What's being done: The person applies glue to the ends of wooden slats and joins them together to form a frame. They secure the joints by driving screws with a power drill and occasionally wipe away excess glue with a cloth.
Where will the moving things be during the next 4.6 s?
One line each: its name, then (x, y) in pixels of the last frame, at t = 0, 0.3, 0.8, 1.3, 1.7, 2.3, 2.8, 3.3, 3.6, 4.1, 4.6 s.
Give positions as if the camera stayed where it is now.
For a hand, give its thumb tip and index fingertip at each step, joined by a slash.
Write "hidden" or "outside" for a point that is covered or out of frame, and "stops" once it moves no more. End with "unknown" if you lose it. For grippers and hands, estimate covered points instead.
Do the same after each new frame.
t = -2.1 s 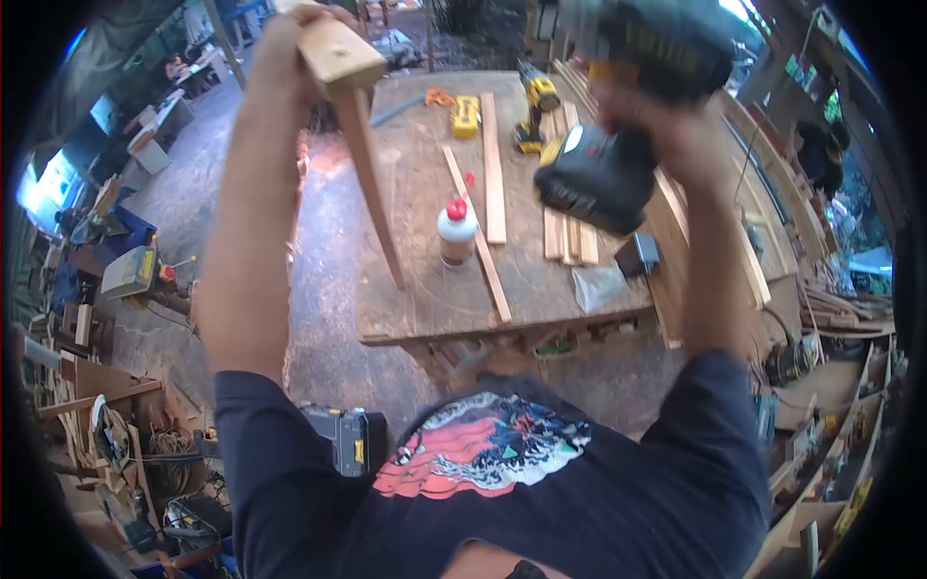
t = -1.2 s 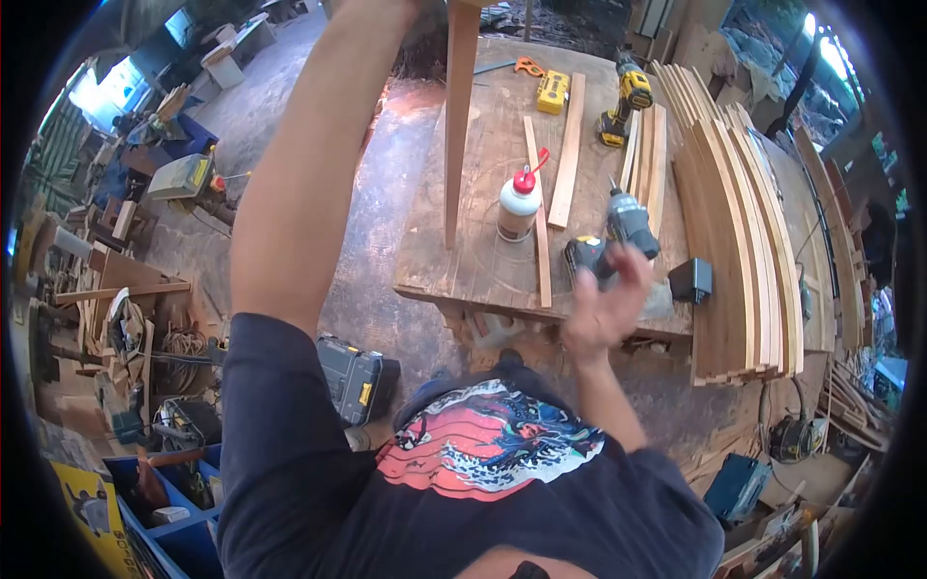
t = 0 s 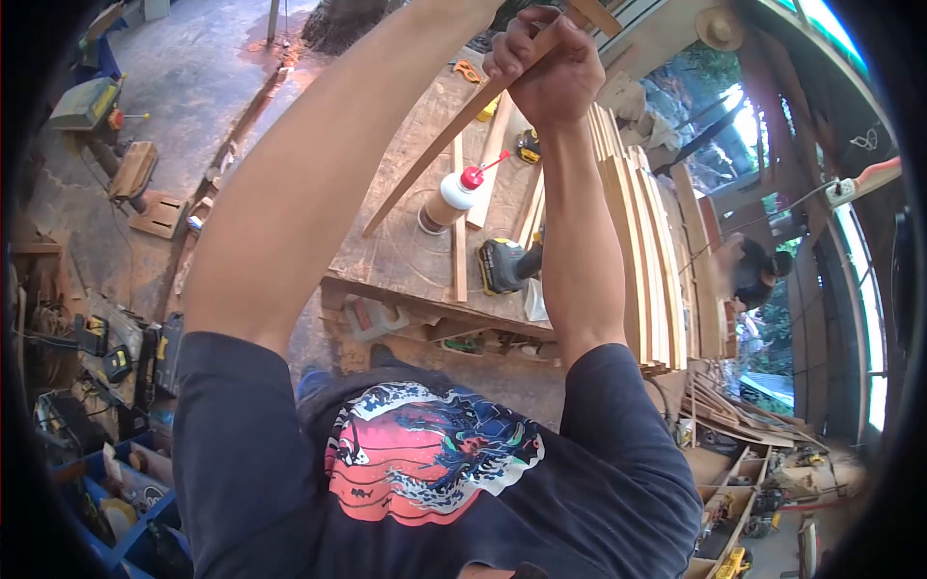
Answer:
wooden slat frame with attached crosspiece: (558, 36) (554, 32) (559, 27) (562, 25) outside (438, 35) (336, 298) (354, 221) (361, 224) (360, 230) (367, 239)
left hand: outside outside outside outside outside (251, 59)/(260, 37) (193, 249)/(214, 215) (332, 160)/(340, 137) (364, 313)/(357, 308) (403, 341)/(389, 327) (478, 311)/(456, 291)
right hand: (565, 24)/(521, 15) (560, 26)/(534, 1) (551, 25)/(536, 8) (545, 25)/(538, 10) (571, 55)/(590, 42) (746, 100)/(804, 71) (464, 399)/(473, 334) (399, 329)/(405, 304) (384, 320)/(394, 304) (429, 303)/(436, 299) (510, 301)/(511, 300)

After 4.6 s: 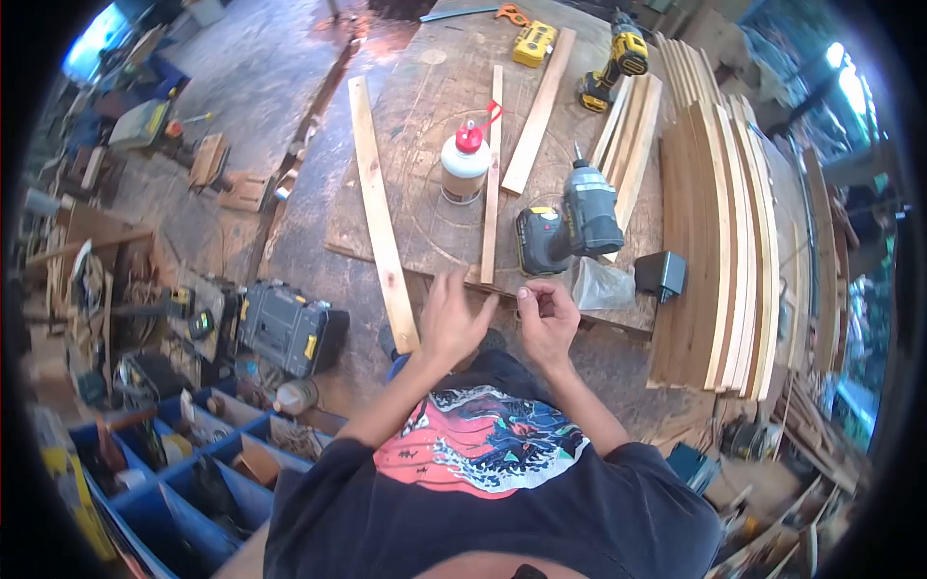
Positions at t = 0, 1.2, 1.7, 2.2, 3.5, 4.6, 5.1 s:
wooden slat frame with attached crosspiece: (377, 210) (377, 210) (377, 210) (377, 210) (377, 210) (390, 235) (381, 245)
thin square wooden stick: (492, 177) (422, 423) (408, 522) (436, 456) (398, 394) (448, 329) (442, 322)
wood glue bottle with red cap: (465, 165) (390, 175) (664, 542) (546, 509) (464, 188) (480, 190) (480, 190)
left hand: (488, 299)/(462, 274) (440, 535)/(388, 503) outside/(405, 550) (460, 515)/(431, 477) (411, 387)/(393, 383) (425, 345)/(401, 335) (411, 342)/(392, 331)
right hand: (525, 291)/(527, 289) (333, 202)/(370, 113) unknown

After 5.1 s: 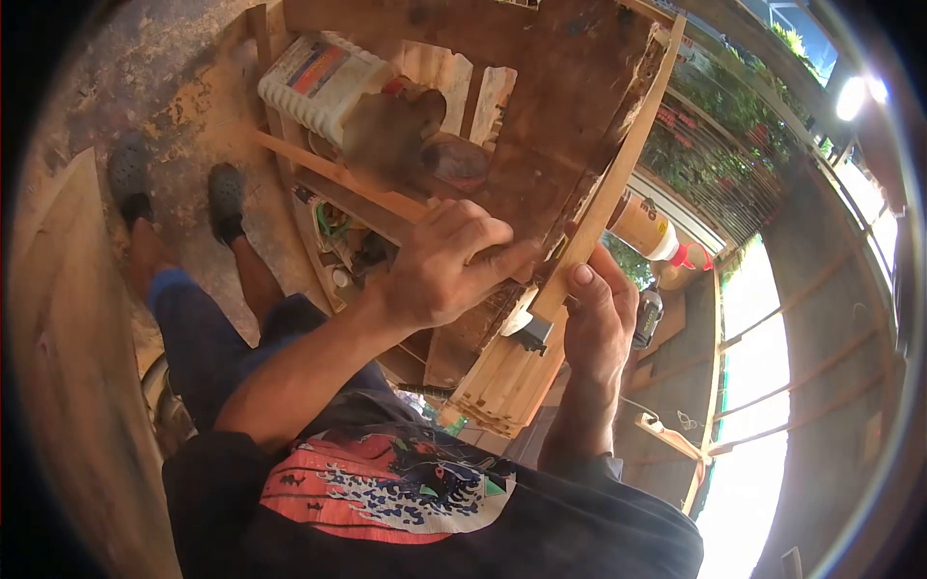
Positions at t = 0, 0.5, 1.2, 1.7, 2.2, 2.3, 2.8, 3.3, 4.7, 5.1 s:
grey cordless impact driver: (647, 316) (647, 316) (647, 316) (647, 316) (647, 316) (647, 316) (647, 316) (657, 328) (728, 372) (712, 359)
wooden slat frame with attached crosspiece: (618, 174) (619, 178) (559, 113) stops
thin square wooden stick: (391, 200) (393, 207) (390, 210) hidden hidden hidden hidden hidden (317, 168) (319, 172)
left hand: (511, 274)/(532, 248) (506, 278)/(533, 248) (439, 224)/(448, 209) (426, 232)/(401, 153) (363, 145)/(377, 163) (371, 149)/(385, 169) (351, 127)/(368, 148) (355, 134)/(373, 143) (348, 158)/(345, 163) (345, 166)/(347, 170)
right hand: (581, 268)/(558, 238) (576, 270)/(560, 244) (370, 227)/(380, 204) (389, 215)/(397, 188) (378, 213)/(382, 183) (377, 212)/(380, 183) (498, 281)/(519, 271) (580, 272)/(586, 267) (561, 342)/(559, 291) (556, 338)/(549, 285)

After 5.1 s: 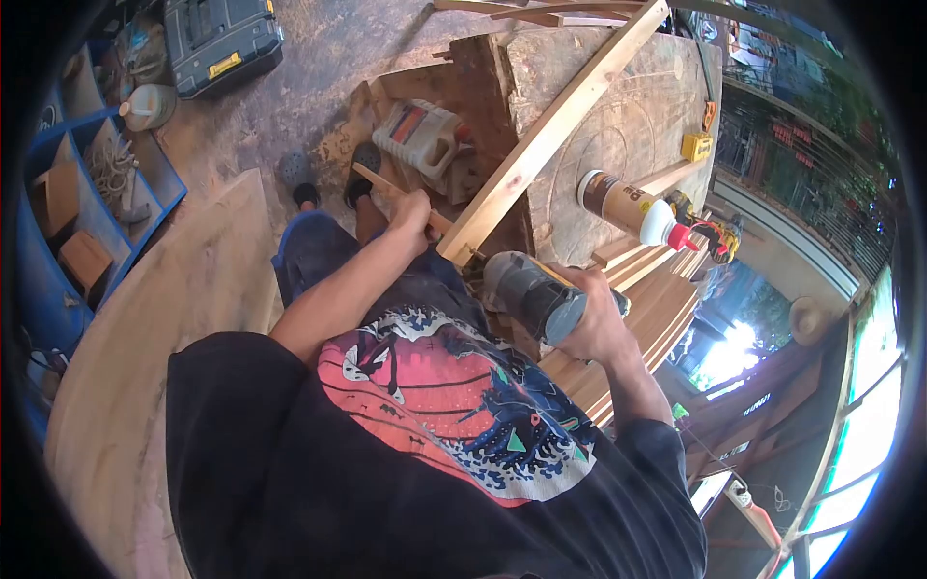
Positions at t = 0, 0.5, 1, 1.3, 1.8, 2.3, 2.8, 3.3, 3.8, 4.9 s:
right hand: (536, 322)/(528, 273) (533, 328)/(529, 274) (535, 310)/(529, 262) (536, 311)/(527, 264) (536, 310)/(526, 260) (534, 309)/(524, 258) (537, 302)/(524, 254) (534, 299)/(524, 250) (533, 298)/(523, 253) (539, 303)/(523, 250)

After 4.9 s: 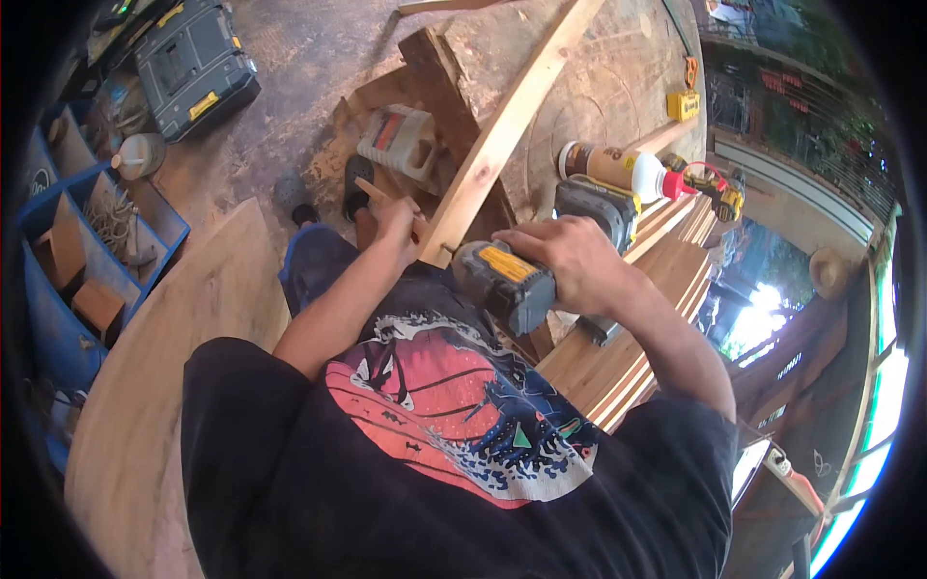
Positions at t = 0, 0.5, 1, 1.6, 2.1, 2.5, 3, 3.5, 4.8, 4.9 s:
grey cordless impact driver: (527, 271) (658, 306) (630, 288) (644, 256) (639, 251) (634, 262) stops
wooden slat frame with attached crosspiece: (505, 127) (525, 127) (697, 211) (722, 148) (724, 123) (723, 103) (699, 84) (642, 54) (617, 53) (612, 52)
thin square wooden stick: (388, 204) (356, 200) (636, 286) (788, 145) (774, 142) (792, 135) (786, 46) outside outside outside
left hand: (415, 203)/(415, 205) (398, 193)/(393, 200) (460, 198)/(417, 176) (595, 178)/(596, 154) (595, 169)/(585, 156) (592, 167)/(575, 157) (554, 134)/(539, 118) (498, 125)/(503, 100) (517, 94)/(534, 56) (516, 95)/(533, 56)
right hand: (530, 290)/(505, 237) (631, 301)/(675, 265) (639, 280)/(660, 278) (647, 243)/(646, 247) (635, 241)/(640, 241) (634, 244)/(634, 255) (627, 242)/(629, 251) (618, 241)/(626, 250) (601, 250)/(613, 270) (602, 252)/(614, 271)

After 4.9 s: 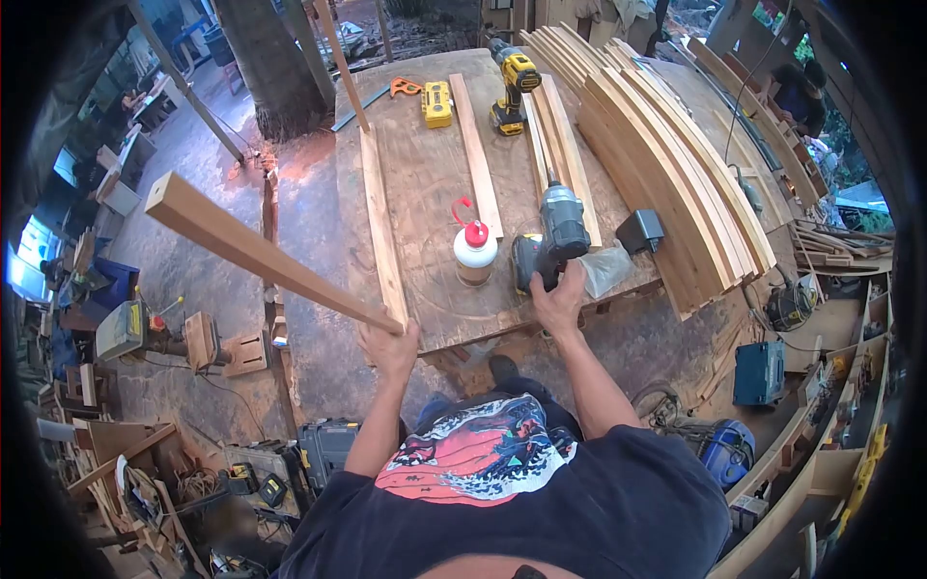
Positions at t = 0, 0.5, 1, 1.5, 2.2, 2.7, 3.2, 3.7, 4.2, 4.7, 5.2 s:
grey cordless impact driver: (556, 236) (555, 234) (579, 249) (607, 250) (596, 257) (586, 268) (582, 263) (603, 253) stops
thin square wooden stick: (269, 263) (262, 267) (261, 248) (289, 305) stops
wood glue bottle with red cap: (474, 252) (474, 252) (474, 252) (474, 252) (442, 199) (428, 183) (460, 229) (428, 261) stops
flat pale wooden slat: (475, 153) (475, 153) (475, 153) (475, 153) (475, 153) (475, 153) (475, 153) (475, 153) (484, 169) (511, 199) (511, 208)
small clear plastic bag of screws: (605, 271) (605, 271) (605, 271) (605, 271) (605, 271) (605, 271) (605, 271) (605, 271) (602, 267) (608, 278) (625, 327)
left hand: (411, 324)/(383, 309) (414, 328)/(384, 310) (413, 348)/(375, 328) (504, 302)/(480, 290) (499, 234)/(464, 228) (448, 196)/(410, 198) (486, 233)/(438, 218) (455, 259)/(404, 264) (513, 246)/(486, 231) (543, 309)/(530, 292) (628, 329)/(618, 323)
right hand: (538, 274)/(560, 261) (535, 250)/(547, 239) (561, 257)/(571, 245) (588, 257)/(604, 242) (582, 285)/(584, 259) (564, 300)/(566, 272) (570, 287)/(565, 269) (622, 304)/(632, 275) (617, 287)/(616, 256) (629, 289)/(631, 270) (645, 338)/(646, 319)

